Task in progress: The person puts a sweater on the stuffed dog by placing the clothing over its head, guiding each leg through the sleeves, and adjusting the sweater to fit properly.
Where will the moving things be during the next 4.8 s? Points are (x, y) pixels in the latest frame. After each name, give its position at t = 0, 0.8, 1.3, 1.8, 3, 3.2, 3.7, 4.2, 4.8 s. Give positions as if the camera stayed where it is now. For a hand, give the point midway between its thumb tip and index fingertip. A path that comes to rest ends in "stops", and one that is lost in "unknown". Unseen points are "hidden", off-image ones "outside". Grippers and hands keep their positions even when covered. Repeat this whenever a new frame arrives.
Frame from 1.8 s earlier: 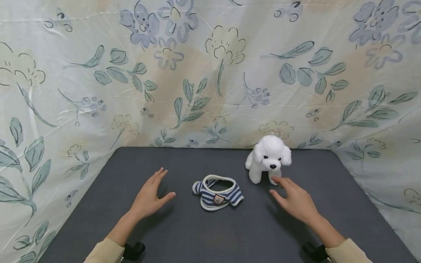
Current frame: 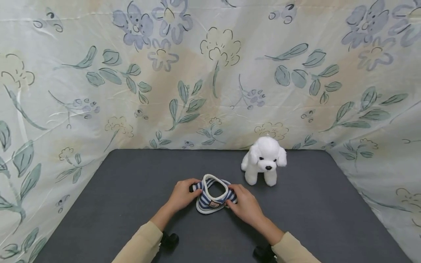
blue and white striped sweater: (214, 197) (222, 185) (233, 159) (252, 143) (269, 147) (269, 147) (269, 147) (268, 146) (269, 150)
left hand: (203, 187) (207, 176) (215, 153) (232, 135) (250, 140) (250, 141) (255, 144) (261, 156) (260, 161)
right hand: (229, 195) (242, 181) (259, 150) (280, 130) (296, 136) (294, 138) (293, 148) (287, 156) (289, 161)

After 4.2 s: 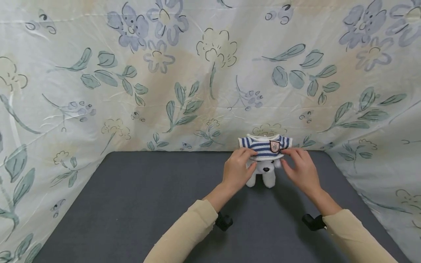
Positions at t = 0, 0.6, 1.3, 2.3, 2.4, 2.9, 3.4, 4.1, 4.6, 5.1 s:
blue and white striped sweater: (266, 148) (267, 152) (267, 167) (266, 167) (266, 166) (268, 168) (265, 172) (266, 175) stops
left hand: (259, 158) (258, 162) (255, 177) (259, 177) (261, 175) (266, 152) (259, 155) (260, 157) stops
right hand: (285, 157) (287, 163) (282, 181) (281, 179) (281, 177) (281, 152) (275, 155) stops

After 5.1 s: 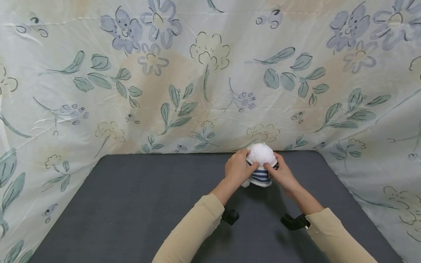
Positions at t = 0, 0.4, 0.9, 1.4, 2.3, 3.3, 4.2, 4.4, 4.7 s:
blue and white striped sweater: (260, 176) (259, 179) (257, 183) (256, 184) (255, 183) (258, 183) (255, 181) stops
right hand: (270, 158) (270, 161) (270, 166) (269, 168) (269, 168) (272, 165) (275, 164) (277, 156) (266, 154)

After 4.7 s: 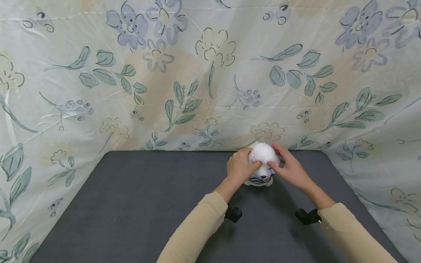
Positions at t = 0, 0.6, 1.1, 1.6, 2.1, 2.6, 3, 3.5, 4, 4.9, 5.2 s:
blue and white striped sweater: (258, 180) (256, 178) (255, 178) (255, 177) (257, 176) (256, 180) (255, 183) (247, 192) (230, 197) (220, 184) (219, 179)
white stuffed dog: (262, 164) (260, 165) (260, 164) (261, 163) (262, 163) (260, 164) (257, 167) (248, 177) (232, 185) (222, 194) (220, 195)
left hand: (259, 156) (256, 158) (251, 158) (249, 157) (251, 162) (253, 165) (251, 168) (242, 177) (226, 182) (212, 182) (209, 182)
right hand: (271, 153) (268, 154) (268, 154) (274, 154) (271, 167) (267, 168) (266, 169) (256, 174) (240, 178) (231, 176) (232, 179)

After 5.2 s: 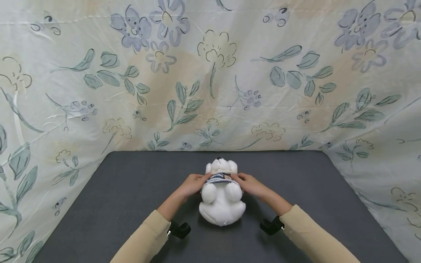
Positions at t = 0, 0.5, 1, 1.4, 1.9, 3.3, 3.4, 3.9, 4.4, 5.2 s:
white stuffed dog: (222, 194) (220, 195) (219, 196) (218, 197) (217, 197) stops
left hand: (211, 181) (208, 173) (221, 183) (219, 179) (219, 176) (222, 180) (225, 181) (230, 186) stops
right hand: (233, 178) (233, 180) (231, 179) (233, 174) (228, 182) (227, 180) (225, 181) (227, 184) (234, 185) (231, 187)

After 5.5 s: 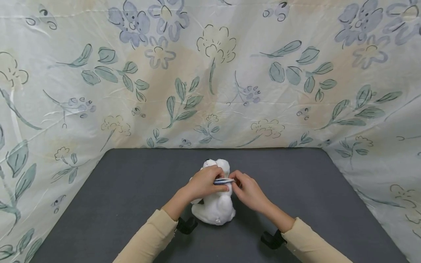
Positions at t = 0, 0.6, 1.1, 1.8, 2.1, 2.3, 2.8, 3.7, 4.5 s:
blue and white striped sweater: (224, 180) (226, 183) (226, 180) (225, 180) (222, 182) (222, 186) (223, 188) (228, 186) (230, 187)
left hand: (226, 186) (226, 189) (227, 186) (225, 180) (223, 180) (222, 182) (227, 186) (231, 180) (235, 186)

